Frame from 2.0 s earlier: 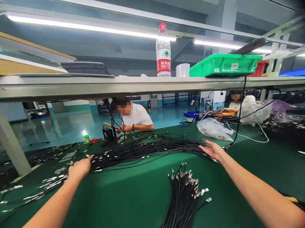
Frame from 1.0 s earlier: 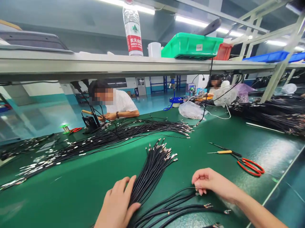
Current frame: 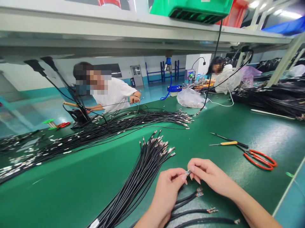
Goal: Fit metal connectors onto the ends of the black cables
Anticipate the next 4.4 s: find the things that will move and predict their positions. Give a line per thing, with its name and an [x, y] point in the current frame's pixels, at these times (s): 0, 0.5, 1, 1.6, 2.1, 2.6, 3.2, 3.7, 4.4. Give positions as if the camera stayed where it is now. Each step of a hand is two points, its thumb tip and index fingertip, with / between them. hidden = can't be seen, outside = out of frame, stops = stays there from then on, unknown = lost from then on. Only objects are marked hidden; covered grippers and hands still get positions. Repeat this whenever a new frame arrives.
black cable with metal connector: [183, 176] [183, 176] [178, 178] [183, 177] [184, 178] [183, 178] [184, 178] [184, 178] [189, 188]
left hand: [189, 177]/[190, 184] [191, 176]/[190, 184] [188, 179]/[188, 182] [190, 178]/[191, 184] [189, 178]/[190, 186] [189, 178]/[188, 184] [191, 181]/[189, 180] [190, 183]/[190, 182] [190, 190]/[195, 190]
right hand: [188, 167]/[192, 177] [188, 168]/[193, 176] [186, 169]/[188, 176] [190, 171]/[194, 180] [192, 174]/[195, 182] [192, 174]/[194, 183] [192, 174]/[195, 182] [192, 173]/[196, 183] [198, 180]/[205, 192]

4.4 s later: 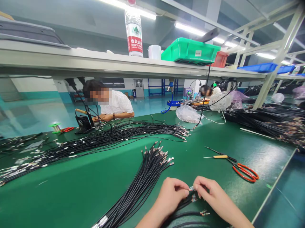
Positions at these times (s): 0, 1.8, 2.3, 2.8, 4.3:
black cable with metal connector: [187, 191] [181, 225] hidden hidden hidden
black cable with metal connector: hidden hidden hidden [137, 156] [175, 176]
left hand: [188, 193]/[192, 194] outside/[88, 219] [127, 170]/[127, 169] [141, 153]/[144, 160] [180, 176]/[179, 177]

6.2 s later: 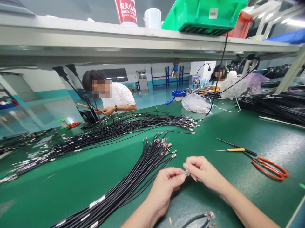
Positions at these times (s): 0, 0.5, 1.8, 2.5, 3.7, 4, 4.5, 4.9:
black cable with metal connector: [183, 175] [187, 185] [176, 218] stops
black cable with metal connector: hidden [140, 193] [139, 200] [141, 200] [136, 204] [134, 205] [132, 208] [136, 214]
left hand: [188, 177]/[187, 178] [186, 187]/[193, 185] [170, 172]/[175, 174] [183, 170]/[186, 172] [185, 170]/[185, 171] [185, 171]/[185, 170] [184, 172]/[183, 172] [194, 208]/[197, 207]
right hand: [182, 165]/[193, 176] [184, 165]/[193, 174] [181, 157]/[183, 161] [182, 160]/[190, 169] [181, 161]/[191, 170] [182, 161]/[190, 170] [182, 161]/[191, 170] [181, 162]/[175, 156]

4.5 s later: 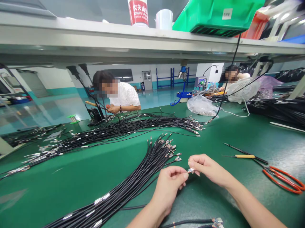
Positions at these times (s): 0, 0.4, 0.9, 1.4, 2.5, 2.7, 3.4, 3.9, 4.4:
black cable with metal connector: [137, 207] [140, 214] [132, 220] [175, 219] stops
black cable with metal connector: hidden [146, 189] [146, 189] [140, 199] [139, 204] stops
left hand: [190, 175]/[189, 175] [199, 214]/[202, 213] [205, 218]/[208, 227] [173, 176]/[176, 168] [188, 170]/[192, 172] [187, 170]/[191, 175] [192, 174]/[190, 173] stops
right hand: [188, 163]/[197, 173] [186, 164]/[180, 158] [184, 164]/[180, 160] [184, 165]/[186, 166] [189, 166]/[192, 168] [189, 167]/[193, 172] stops

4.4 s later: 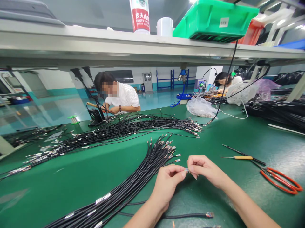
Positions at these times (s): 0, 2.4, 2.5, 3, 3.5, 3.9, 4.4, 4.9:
black cable with metal connector: [138, 203] [136, 214] [135, 216] [170, 212] stops
black cable with metal connector: hidden hidden hidden [172, 163] [173, 164] [167, 173] [170, 171] [170, 167]
left hand: [189, 173]/[190, 173] [196, 225]/[196, 225] [193, 222]/[193, 222] [178, 177]/[180, 178] [172, 166]/[177, 165] [158, 157]/[162, 159] [160, 167]/[162, 169] [160, 167]/[163, 170]
right hand: [189, 169]/[193, 173] [177, 149]/[176, 149] [175, 153]/[172, 153] [177, 159]/[176, 160] [178, 162]/[177, 162] [180, 163]/[179, 165] [179, 164]/[178, 169] [177, 160]/[174, 163]

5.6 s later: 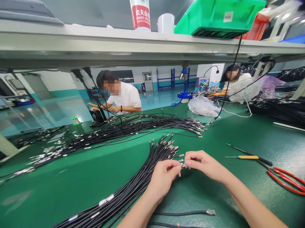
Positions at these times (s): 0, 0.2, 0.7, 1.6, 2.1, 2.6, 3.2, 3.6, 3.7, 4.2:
left hand: [182, 167]/[183, 173] [183, 167]/[184, 174] [184, 168]/[186, 167] [187, 169]/[185, 171] [188, 169]/[186, 172] [185, 170]/[184, 176] [186, 170]/[181, 177] [185, 171]/[182, 177] [185, 171]/[182, 177] [186, 170]/[185, 174]
right hand: [185, 162]/[191, 169] [187, 162]/[193, 170] [186, 163]/[191, 170] [186, 166]/[190, 171] [186, 167]/[189, 172] [187, 168]/[190, 174] [186, 168]/[190, 173] [186, 169]/[189, 172] [186, 168]/[189, 172] [186, 165]/[191, 172]

